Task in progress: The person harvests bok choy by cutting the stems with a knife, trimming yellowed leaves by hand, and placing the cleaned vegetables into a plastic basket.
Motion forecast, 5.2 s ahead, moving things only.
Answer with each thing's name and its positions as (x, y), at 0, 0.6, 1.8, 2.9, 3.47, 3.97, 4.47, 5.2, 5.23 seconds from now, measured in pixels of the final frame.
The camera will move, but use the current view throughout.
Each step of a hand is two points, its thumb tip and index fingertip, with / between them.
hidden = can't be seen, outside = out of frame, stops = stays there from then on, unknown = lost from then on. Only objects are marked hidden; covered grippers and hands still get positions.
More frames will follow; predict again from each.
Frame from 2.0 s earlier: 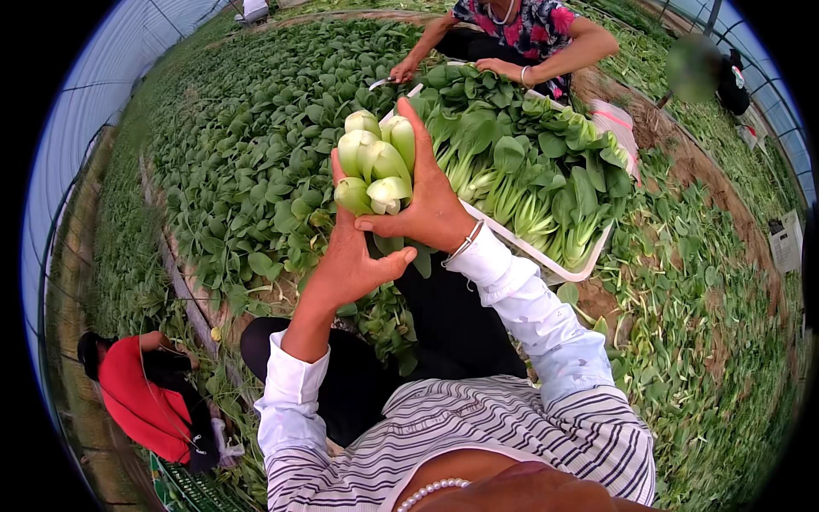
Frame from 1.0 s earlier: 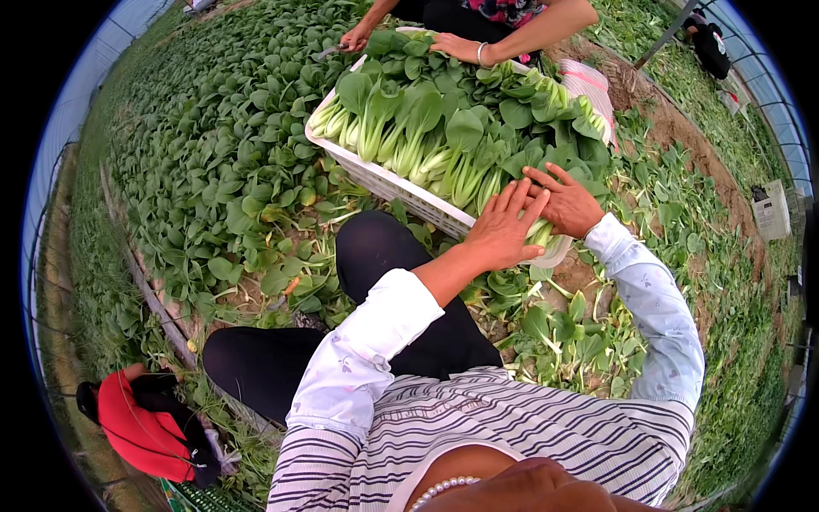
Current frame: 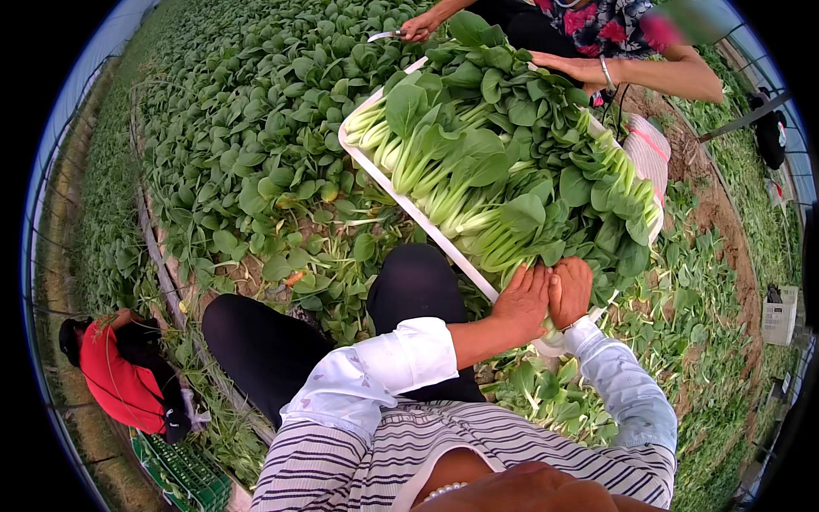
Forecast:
bunch of bok choy: (553, 292) (566, 303) hidden hidden hidden hidden hidden hidden hidden
curved knife with orange handle: (289, 280) (289, 280) (298, 293) (362, 221) (367, 191) (371, 165) (373, 170) (377, 143) (377, 144)
left hand: (543, 326)/(545, 274) (372, 333)/(367, 317) (409, 390)/(412, 392) (335, 223)/(339, 212) (355, 182)/(358, 178) (340, 144)/(354, 129) (341, 141)/(346, 133) (332, 149)/(335, 135) (330, 149)/(334, 133)
right hand: (551, 278)/(554, 270) (567, 270)/(571, 261) (313, 295)/(309, 288) (356, 226)/(361, 232) (368, 189)/(363, 198) (370, 170)/(364, 176) (368, 174)/(368, 181) (361, 150)/(367, 152) (358, 150)/(364, 152)

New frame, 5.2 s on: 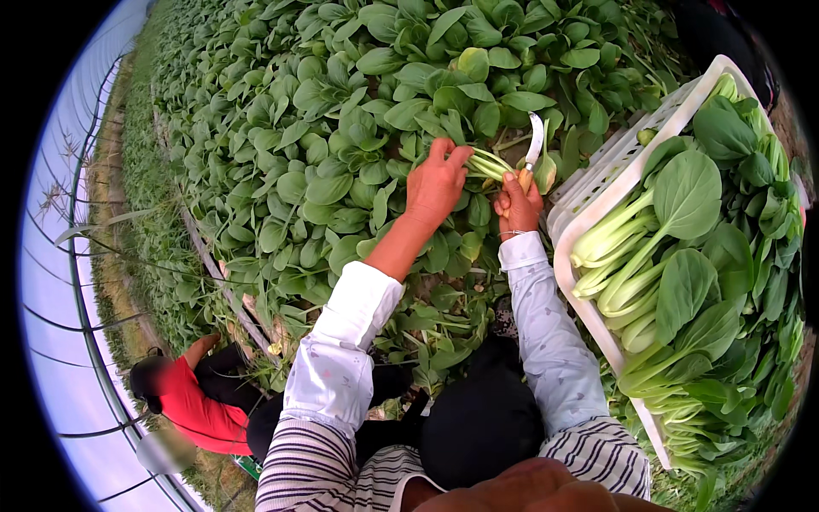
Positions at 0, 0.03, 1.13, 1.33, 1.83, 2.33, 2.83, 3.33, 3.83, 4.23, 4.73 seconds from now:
curved knife with orange handle: (530, 160) (532, 164) (489, 164) (488, 166) (480, 171) (492, 125) (514, 158) (465, 227) (521, 265) (505, 198) (499, 198)
bunch of bok choy: (479, 163) (480, 165) (417, 159) (418, 155) (427, 161) (435, 204) (402, 279) (431, 259) (431, 324) (453, 213) (442, 208)
left hand: (463, 178)/(468, 155) (463, 182)/(470, 156) (422, 173)/(432, 150) (424, 168)/(430, 146) (430, 173)/(436, 150) (439, 203)/(450, 185) (419, 279)/(417, 250) (450, 280)/(446, 256) (438, 340)/(449, 315) (465, 225)/(468, 209) (443, 215)/(442, 198)
right hand: (508, 173)/(514, 173) (506, 177)/(512, 176) (489, 172)/(493, 178) (484, 171)/(490, 176) (475, 175)/(487, 177) (474, 133)/(480, 145) (483, 194)/(492, 167) (455, 270)/(464, 246) (513, 284)/(519, 276) (500, 213)/(509, 207) (497, 216)/(505, 207)

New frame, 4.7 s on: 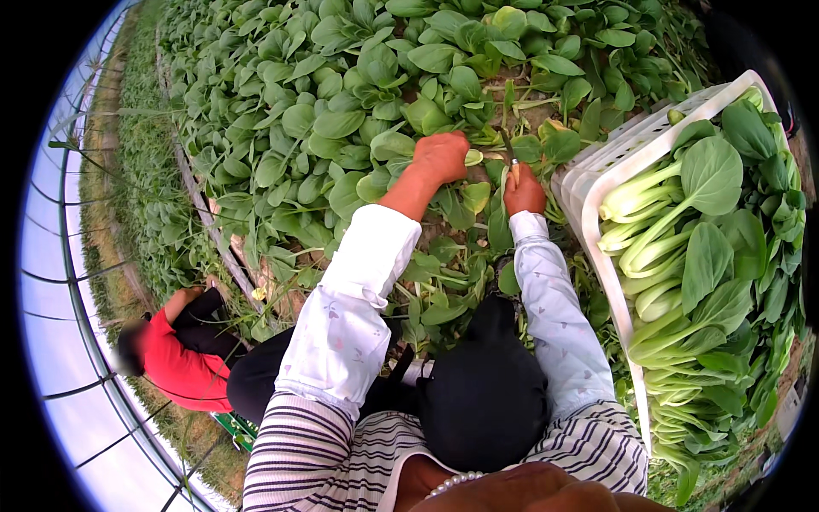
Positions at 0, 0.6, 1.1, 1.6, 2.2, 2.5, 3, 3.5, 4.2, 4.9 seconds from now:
curved knife with orange handle: (513, 159) (506, 180) (496, 185) (532, 178) (521, 180) (503, 123) (510, 138) (496, 137) (538, 140) (544, 221)
bunch of bok choy: (456, 157) (442, 187) (445, 186) (449, 266) (466, 228) (513, 171) (450, 135) (449, 131) (452, 188) (480, 263)
left hand: (456, 165)/(456, 148) (447, 190)/(453, 182) (450, 192)/(458, 183) (441, 277)/(471, 248) (465, 248)/(474, 202) (501, 170)/(507, 160) (441, 131)/(446, 131) (436, 134)/(442, 129) (452, 197)/(470, 165) (469, 279)/(486, 236)
right hand: (509, 175)/(518, 168) (506, 197)/(517, 191) (497, 195)/(504, 194) (531, 199)/(513, 188) (499, 209)/(497, 203) (506, 164)/(509, 156) (502, 151)/(511, 156) (488, 145)/(494, 148) (524, 149)/(520, 150) (516, 242)/(524, 244)

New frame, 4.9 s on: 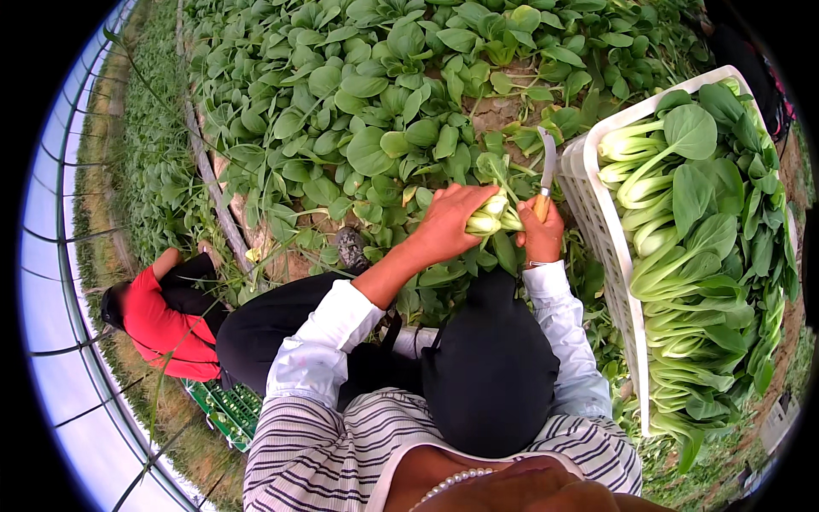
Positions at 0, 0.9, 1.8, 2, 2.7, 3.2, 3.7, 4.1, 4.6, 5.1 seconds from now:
curved knife with orange handle: (546, 186) (529, 169) (529, 173) (525, 168) (519, 199) (545, 203) (514, 184) (523, 193) (495, 167) (487, 161)
bunch of bok choy: (486, 218) (464, 220) (434, 220) (442, 217) (455, 219) (449, 227) (479, 229) (494, 171) (437, 183) (433, 179)
left hand: (476, 230)/(496, 188) (461, 223)/(465, 190) (432, 221)/(438, 190) (438, 220)/(450, 184) (451, 217)/(456, 195) (447, 227)/(450, 194) (492, 240)/(494, 208) (500, 185)/(496, 160) (429, 185)/(442, 170) (427, 183)/(436, 165)
right hand: (521, 203)/(528, 207) (505, 193)/(516, 181) (511, 195)/(518, 191) (508, 196)/(517, 192) (502, 223)/(513, 221) (524, 231)/(531, 215) (496, 212)/(499, 196) (524, 204)/(516, 205) (493, 179)/(500, 169) (486, 173)/(492, 161)

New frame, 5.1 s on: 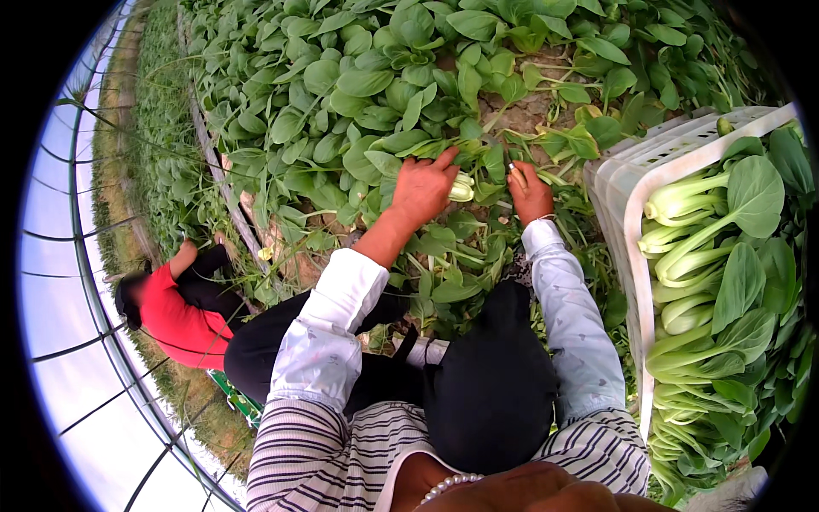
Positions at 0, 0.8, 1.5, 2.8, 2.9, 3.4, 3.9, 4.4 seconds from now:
curved knife with orange handle: (511, 165) (524, 187) (566, 176) (500, 150) (498, 151) (492, 153) (496, 185) (496, 185)
bunch of bok choy: (449, 186) (456, 201) (444, 268) (438, 142) (435, 142) (435, 149) (426, 172) (327, 205)
left hand: (442, 189)/(453, 170) (443, 203)/(453, 189) (449, 278)/(451, 230) (430, 162)/(443, 131) (427, 161)/(440, 131) (430, 163)/(436, 137) (412, 201)/(427, 153) (317, 228)/(327, 165)
right hand: (509, 177)/(516, 162) (523, 199)/(528, 189) (535, 202)/(544, 187) (493, 162)/(504, 167) (491, 162)/(500, 167) (486, 164)/(499, 164) (502, 171)/(512, 130) (514, 177)/(511, 137)

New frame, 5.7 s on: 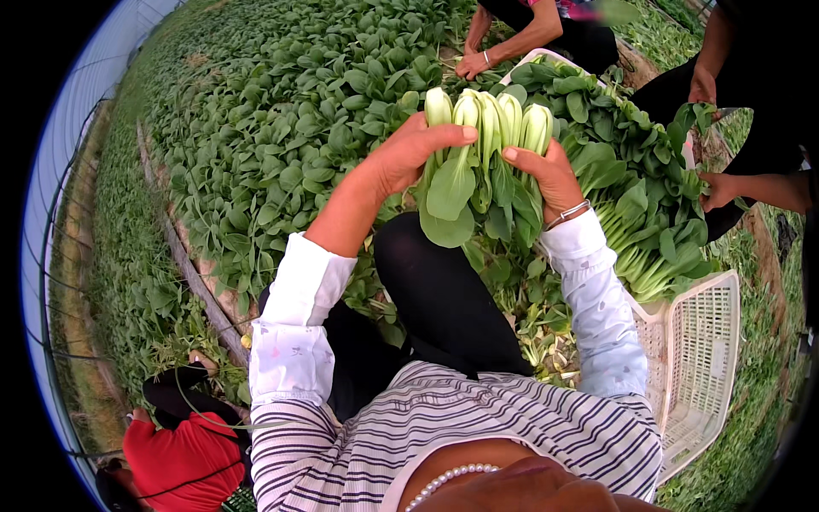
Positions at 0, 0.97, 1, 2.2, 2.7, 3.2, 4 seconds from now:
bunch of bok choy: (486, 151) (514, 151) (512, 152) (518, 137) (525, 155) (520, 158) (524, 145)
left hand: (473, 130)/(478, 115) (485, 147)/(476, 116) (482, 149)/(472, 116) (488, 104)/(525, 89) (522, 142)/(532, 110) (528, 173)/(534, 142) (487, 145)/(509, 113)
right hand: (508, 149)/(503, 123) (536, 170)/(530, 138) (535, 170)/(529, 137) (547, 151)/(520, 127) (532, 192)/(524, 138) (526, 194)/(527, 156) (524, 181)/(525, 147)

